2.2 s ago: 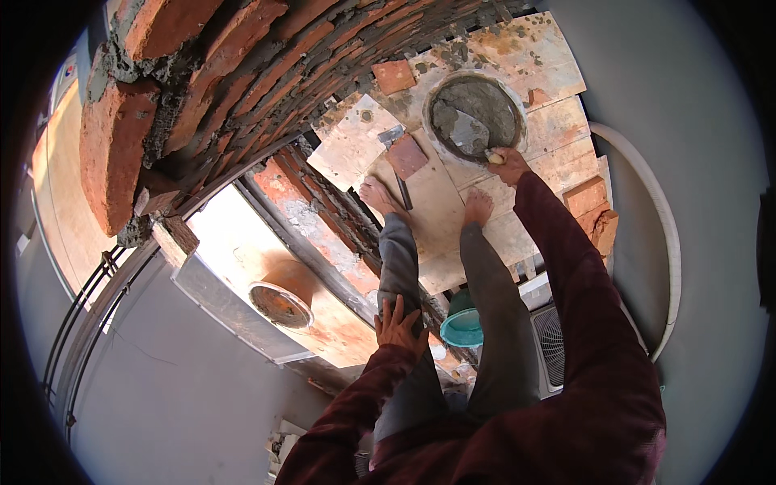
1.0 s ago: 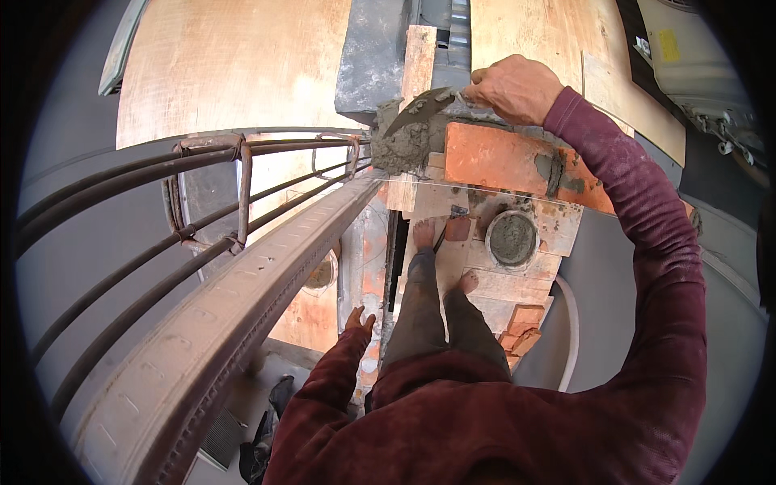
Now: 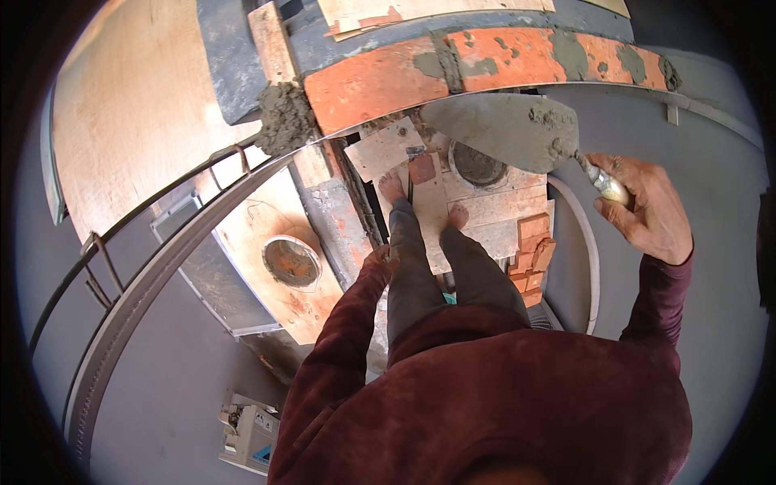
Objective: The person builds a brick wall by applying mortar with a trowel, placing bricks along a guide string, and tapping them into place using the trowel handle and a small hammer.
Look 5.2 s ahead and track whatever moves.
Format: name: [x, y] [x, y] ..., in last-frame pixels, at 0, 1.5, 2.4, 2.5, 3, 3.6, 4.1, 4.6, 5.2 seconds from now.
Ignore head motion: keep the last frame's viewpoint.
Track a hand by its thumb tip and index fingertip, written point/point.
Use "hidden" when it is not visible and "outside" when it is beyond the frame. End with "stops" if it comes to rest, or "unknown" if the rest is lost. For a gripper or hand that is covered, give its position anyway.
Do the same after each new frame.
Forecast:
steel trowel with wooden handle: [533, 136] [484, 166] hidden hidden hidden hidden hidden hidden hidden
red half brick with pale spot: [421, 169] [400, 194] [393, 383] [392, 356] [420, 252] [266, 77] [284, 116] [290, 121] [290, 130]
small hammer with dark handle: [410, 182] [422, 178] [502, 425] [506, 405] [504, 320] [276, 11] [269, 58] [269, 67] [271, 81]
left hand: [399, 261]/[388, 246] [391, 195]/[390, 193] [366, 393]/[398, 379] [356, 368]/[390, 344] [382, 269]/[408, 196] [318, 184]/[318, 171] [290, 155]/[309, 135] [313, 146]/[313, 141] [306, 143]/[312, 142]
right hand: [600, 200]/[590, 166] [421, 199]/[422, 198] [486, 423]/[483, 372] [477, 401]/[479, 361] [483, 326]/[503, 283] [277, 54]/[295, 25] [283, 98]/[292, 71] [289, 105]/[295, 82] [294, 113]/[300, 90]

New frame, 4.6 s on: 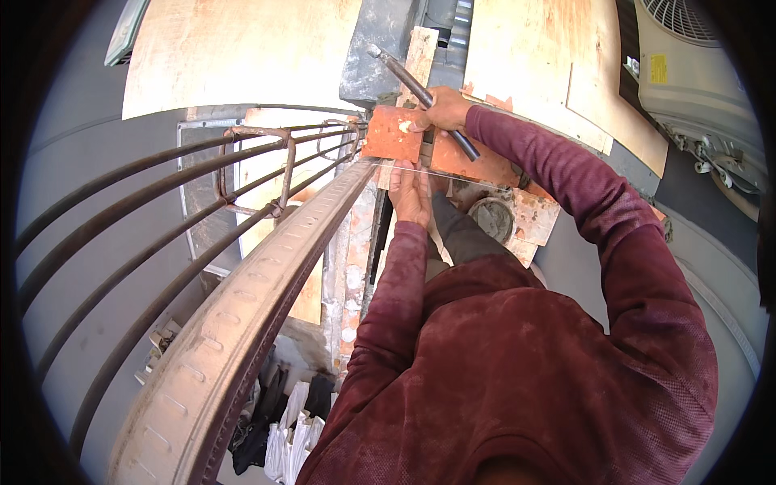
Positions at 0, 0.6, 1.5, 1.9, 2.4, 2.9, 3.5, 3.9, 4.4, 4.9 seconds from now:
small hammer with dark handle: [422, 96] [412, 104] [437, 128] [430, 127] [431, 110] [442, 124] [434, 131] [431, 133] [422, 128] [520, 211]
left hand: [405, 165]/[401, 158] [399, 158]/[401, 159] [399, 157]/[402, 160] [401, 157]/[403, 158] [401, 155]/[404, 157] [406, 158]/[405, 157] [407, 159]/[405, 158] [406, 160]/[406, 160] [405, 158]/[405, 159] [425, 215]/[417, 204]
right hand: [412, 128]/[424, 114] [409, 134]/[420, 119] [458, 137]/[465, 125] [449, 133]/[458, 122] [451, 121]/[460, 110] [463, 130]/[470, 117] [457, 136]/[467, 127] [454, 137]/[462, 128] [447, 130]/[460, 122] [520, 247]/[521, 227]

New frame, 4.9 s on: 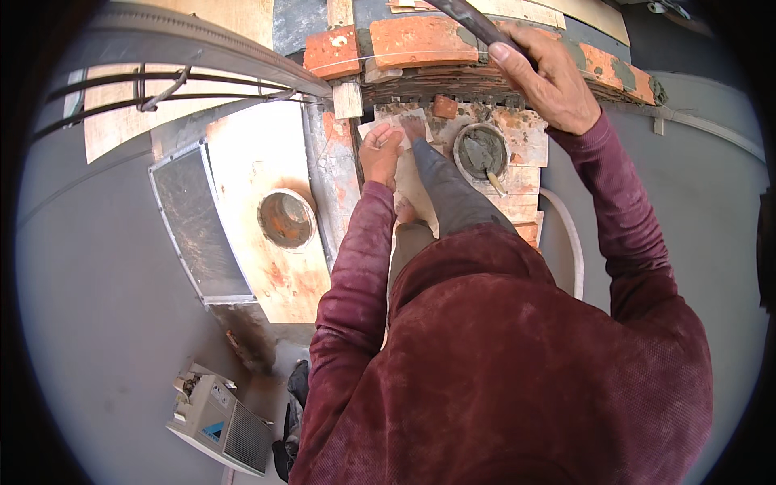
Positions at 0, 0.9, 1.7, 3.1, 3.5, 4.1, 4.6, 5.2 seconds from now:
steel trowel with wooden handle: [484, 160] [484, 160] [484, 160] [484, 160] [484, 160] [507, 172] [405, 97] [386, 76]
small hammer with dark handle: [473, 22] outside [367, 29] hidden hidden hidden [484, 7] [484, 7]
left hand: [397, 131]/[387, 127] [344, 73]/[351, 88] [346, 79]/[352, 91] [423, 287]/[419, 266] [426, 299]/[418, 280] [434, 298]/[427, 282] [446, 284]/[435, 271] [455, 281]/[443, 271]
right hand: [493, 53]/[489, 52] [455, 8]/[458, 5] [398, 33]/[402, 28] [537, 154]/[536, 159] [498, 196]/[508, 187] [517, 211]/[521, 204] [444, 139]/[435, 111] [428, 113]/[420, 87]

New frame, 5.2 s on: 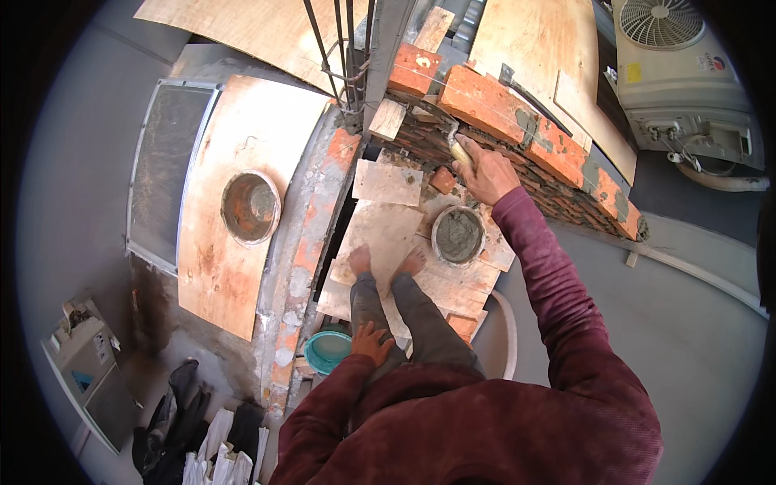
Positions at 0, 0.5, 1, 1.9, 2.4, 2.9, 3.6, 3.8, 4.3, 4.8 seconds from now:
steel trowel with wooden handle: [436, 115] [555, 74] [462, 51] [458, 43] [467, 33] [471, 32] [468, 36] [478, 34] [482, 33] [556, 25]
left hand: [393, 343]/[383, 330] [401, 241]/[401, 207] [422, 128]/[420, 85] [438, 121]/[425, 84] [440, 119]/[426, 84] [440, 121]/[425, 85] [439, 122]/[427, 82] [438, 122]/[426, 82] [437, 120]/[426, 81] [444, 167]/[437, 123]
right hand: [459, 164]/[462, 139] [582, 144]/[578, 118] [491, 70]/[487, 74] [503, 74]/[481, 63] [511, 78]/[490, 54] [517, 87]/[493, 54] [504, 85]/[482, 58] [516, 88]/[493, 58] [514, 88]/[496, 53] [571, 103]/[571, 74]

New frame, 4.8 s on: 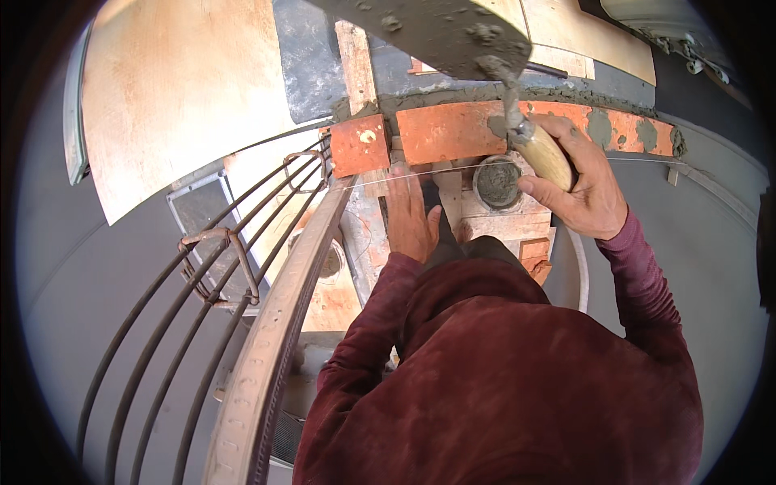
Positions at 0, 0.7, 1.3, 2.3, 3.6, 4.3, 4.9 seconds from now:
steel trowel with wooden handle: [473, 48] [516, 275] [474, 305] [354, 162] [343, 149] [349, 150] [348, 154]
left hand: [441, 209]/[414, 176] [474, 290]/[472, 289] [459, 340]/[458, 339] [385, 265]/[368, 262] [377, 274]/[366, 263] [393, 263]/[371, 262] [394, 260]/[374, 263]
right hand: [526, 183]/[522, 120] [530, 307]/[533, 298] [490, 321]/[491, 315] [344, 156]/[346, 166] [340, 141]/[337, 149] [348, 143]/[343, 145] [346, 148]/[344, 150]

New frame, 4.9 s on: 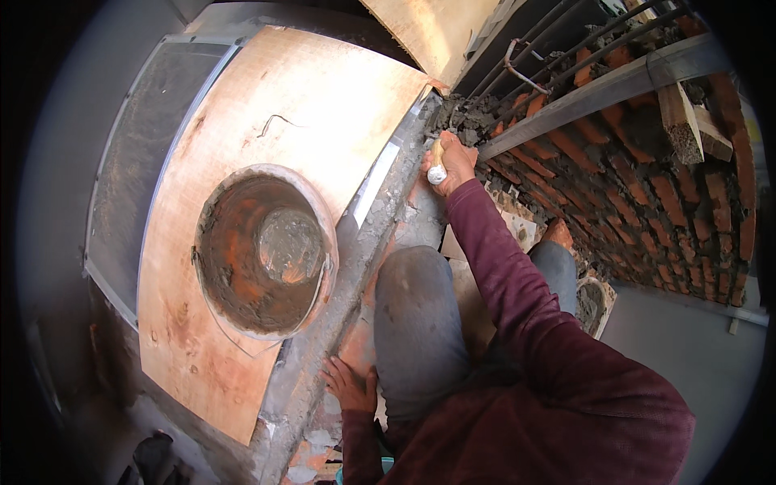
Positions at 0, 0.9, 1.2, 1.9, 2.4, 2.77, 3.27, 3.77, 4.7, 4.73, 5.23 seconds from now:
steel trowel with wooden handle: [436, 153] [448, 138] [453, 151] [434, 177] [473, 184] [498, 184] [487, 176] [494, 151] [522, 255] [524, 257] [525, 263]
right hand: [444, 140]/[437, 142] [455, 129]/[444, 133] [464, 142]/[449, 141] [449, 168]/[432, 168] [499, 207]/[496, 222] [525, 198]/[519, 210] [525, 201]/[529, 195] [510, 213]/[512, 184] [522, 301]/[517, 285] [523, 306]/[519, 289] [523, 319]/[521, 298]

